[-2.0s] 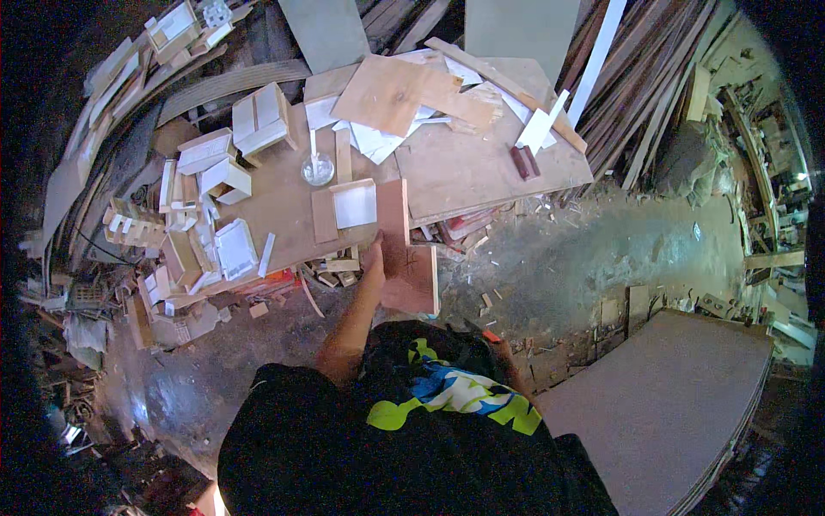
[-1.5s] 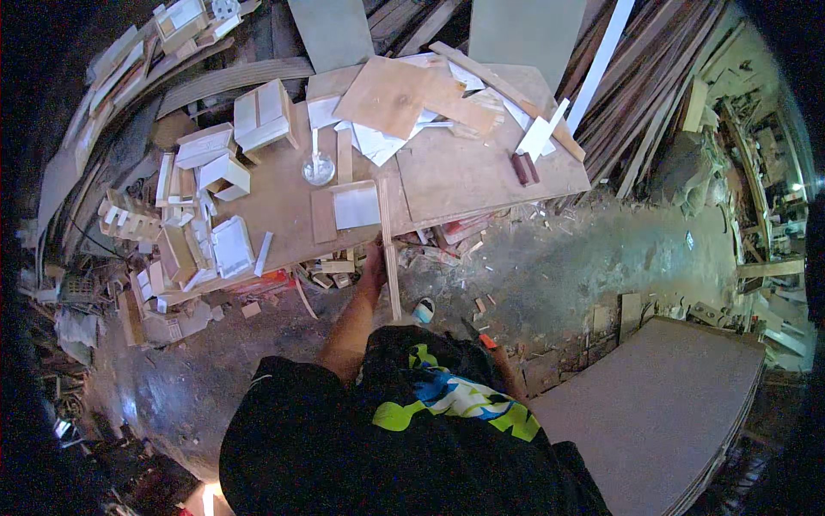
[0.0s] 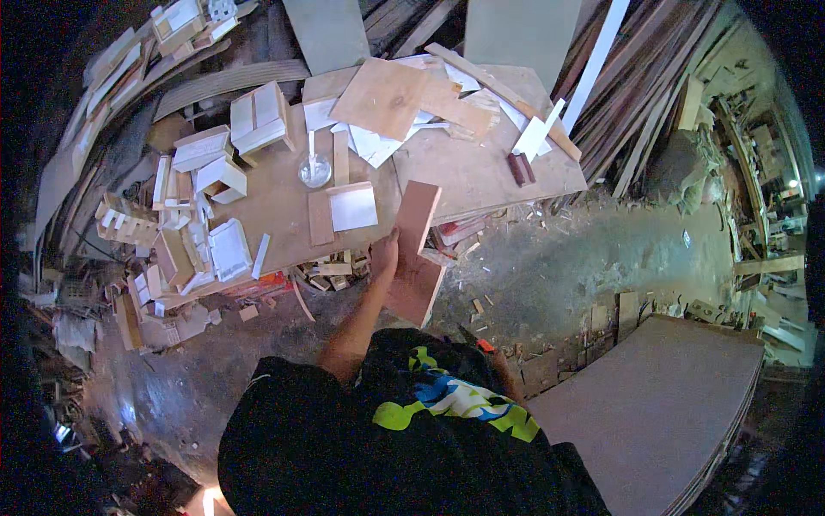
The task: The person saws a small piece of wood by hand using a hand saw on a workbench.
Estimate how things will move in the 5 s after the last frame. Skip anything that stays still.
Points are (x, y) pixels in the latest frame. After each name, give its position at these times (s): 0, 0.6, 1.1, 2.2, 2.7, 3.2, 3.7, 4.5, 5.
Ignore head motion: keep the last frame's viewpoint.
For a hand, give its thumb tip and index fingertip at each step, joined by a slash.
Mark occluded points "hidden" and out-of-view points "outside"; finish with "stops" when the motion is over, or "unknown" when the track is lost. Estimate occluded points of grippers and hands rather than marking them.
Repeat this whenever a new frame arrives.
L-shaped reddish plywood piece: (412, 253) (477, 240) (481, 214) (499, 220) (505, 221) (503, 225) (502, 227) (498, 223) (498, 221)
hand saw with orange and black handle: (482, 343) (481, 349) (518, 321) (552, 238) (553, 245) (553, 249) (554, 246) (558, 239) (556, 233)
left hand: (393, 226)/(387, 230) (491, 225)/(477, 222) (502, 221)/(501, 214) (515, 226)/(515, 221) (521, 229)/(519, 225) (520, 231)/(515, 224) (521, 234)/(516, 224) (515, 233)/(510, 221) (513, 229)/(511, 219)
right hand: (481, 348)/(485, 349) (480, 354)/(483, 357) (507, 322)/(498, 332) (535, 242)/(527, 248) (536, 253)/(526, 259) (534, 253)/(524, 259) (536, 250)/(525, 257) (541, 237)/(530, 244) (538, 230)/(528, 238)

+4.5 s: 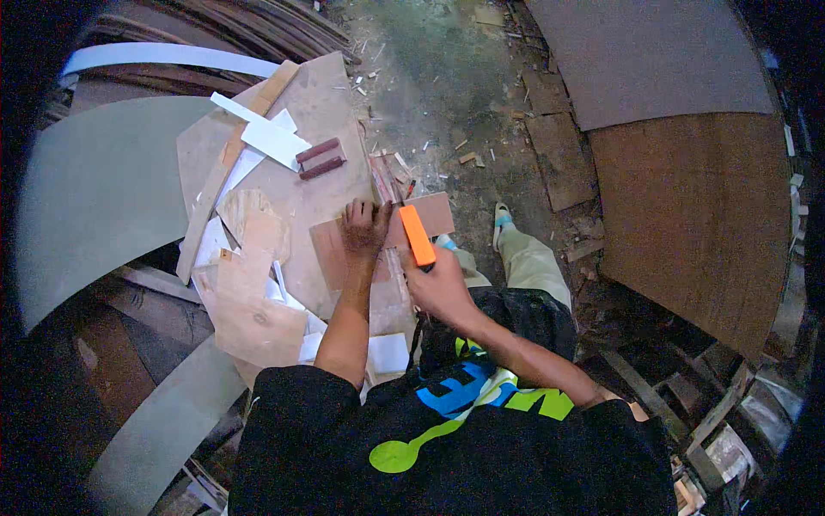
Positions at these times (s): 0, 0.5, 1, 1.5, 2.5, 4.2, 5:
hand saw with orange and black handle: (407, 213) (399, 214) (396, 206) (391, 209) (393, 210) (386, 189) (384, 191)
right hand: (405, 251)/(413, 260) (397, 254)/(405, 261) (388, 240)/(398, 248) (379, 244)/(390, 251) (385, 241)/(394, 249) (380, 216)/(388, 230) (382, 221)/(386, 213)

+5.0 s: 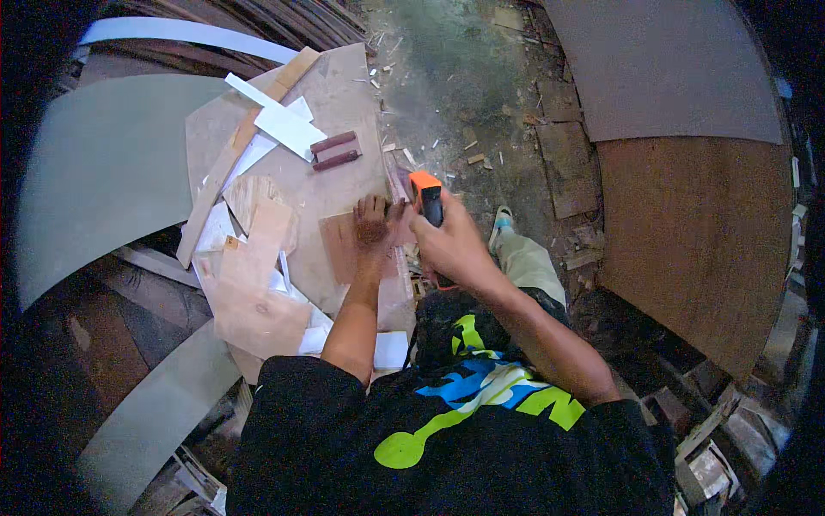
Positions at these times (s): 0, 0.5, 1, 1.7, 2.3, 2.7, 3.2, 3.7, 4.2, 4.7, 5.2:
right hand: (417, 212)/(421, 205) (417, 202)/(422, 200) (409, 207)/(416, 199) (409, 217)/(416, 212) (413, 207)/(418, 204) (409, 197)/(413, 195) (403, 194)/(409, 193) (405, 196)/(410, 193) (407, 208)/(410, 198) (403, 200)/(405, 196) (402, 213)/(407, 204)

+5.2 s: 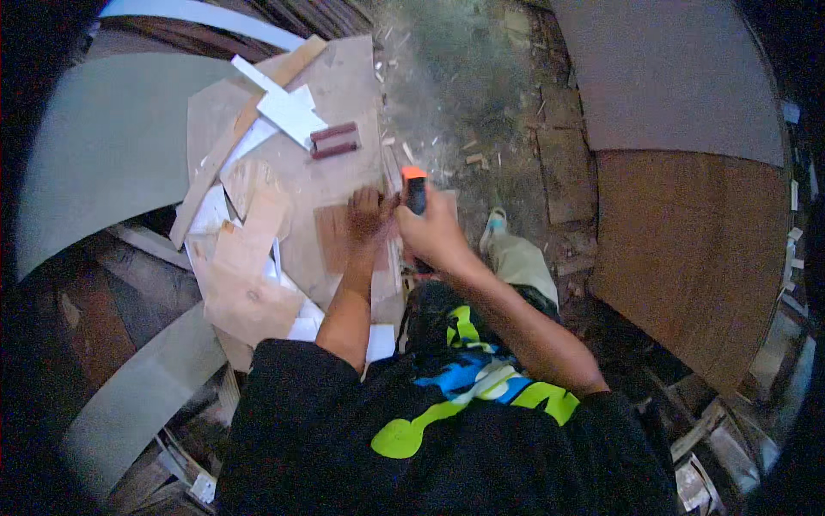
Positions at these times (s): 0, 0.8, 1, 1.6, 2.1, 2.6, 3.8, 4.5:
hand saw with orange and black handle: (412, 175) (411, 187) (406, 200) (413, 192) (406, 191) (404, 177) (402, 178) (413, 203)
left hand: (394, 203)/(385, 201) (407, 229)/(390, 197) (413, 238)/(392, 191) (403, 242)/(387, 202) (401, 246)/(384, 207) (401, 244)/(390, 198) (394, 237)/(386, 202) (389, 230)/(383, 200)
right hand: (398, 205)/(404, 197) (387, 144)/(391, 149) (386, 162)/(389, 164) (395, 177)/(399, 189) (394, 217)/(400, 218) (396, 207)/(401, 203) (395, 209)/(399, 199) (394, 221)/(398, 216)

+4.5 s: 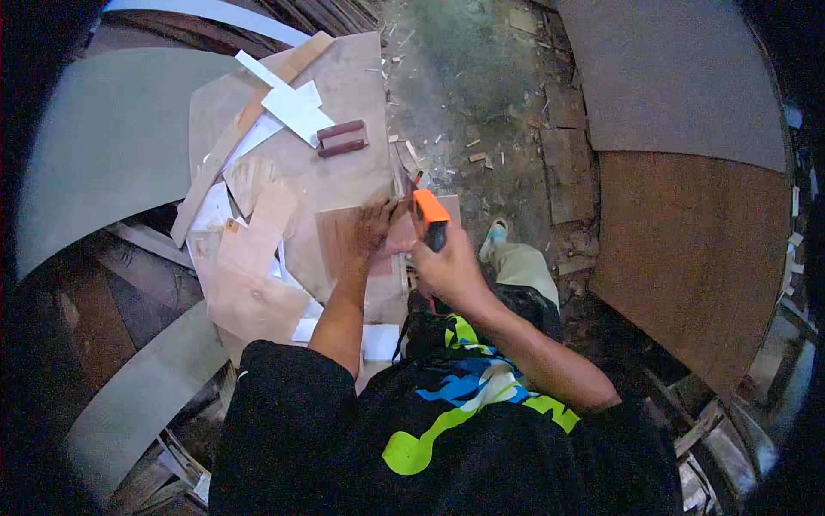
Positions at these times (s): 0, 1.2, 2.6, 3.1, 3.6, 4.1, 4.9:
L-shaped reddish plywood piece: (384, 228) (385, 228) (384, 228) (383, 228) (380, 228) (396, 221) (476, 239)
hand saw with orange and black handle: (424, 203) (419, 193) (419, 198) (416, 188) (433, 142) (579, 189) (584, 176)
left hand: (396, 229)/(391, 199) (393, 229)/(390, 201) (386, 222)/(389, 202) (397, 236)/(389, 203) (405, 242)/(390, 198) (415, 235)/(390, 192) (477, 213)/(492, 193)
right hand: (405, 221)/(409, 216) (406, 218)/(411, 210) (401, 218)/(409, 213) (402, 212)/(408, 208) (423, 166)/(430, 164) (572, 192)/(572, 196) (574, 189)/(580, 187)

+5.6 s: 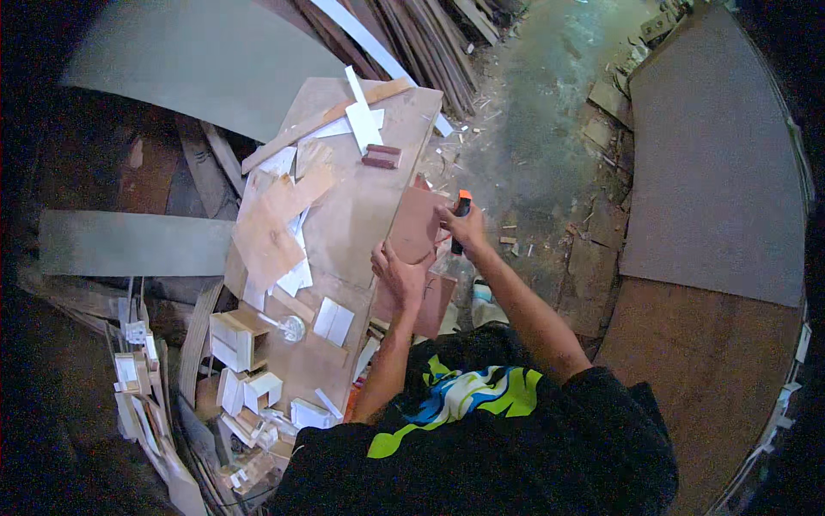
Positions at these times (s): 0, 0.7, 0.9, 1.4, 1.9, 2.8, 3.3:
L-shaped reddish plywood piece: (415, 261) (391, 270) (388, 266) (405, 269) (416, 255) (380, 262) (370, 255)
hand saw with orange and black handle: (464, 199) (440, 215) (439, 215) (466, 228) (468, 250) (450, 244) (471, 288)
left hand: (429, 252)/(389, 240) (361, 243)/(357, 232) (375, 239)/(370, 223) (404, 260)/(403, 252) (416, 265)/(413, 249) (382, 242)/(377, 246) (372, 237)/(365, 232)
right hand: (439, 210)/(451, 211) (417, 221)/(426, 226) (416, 223)/(427, 227) (452, 234)/(462, 240) (435, 244)/(447, 247) (439, 249)/(444, 253) (452, 289)/(460, 296)

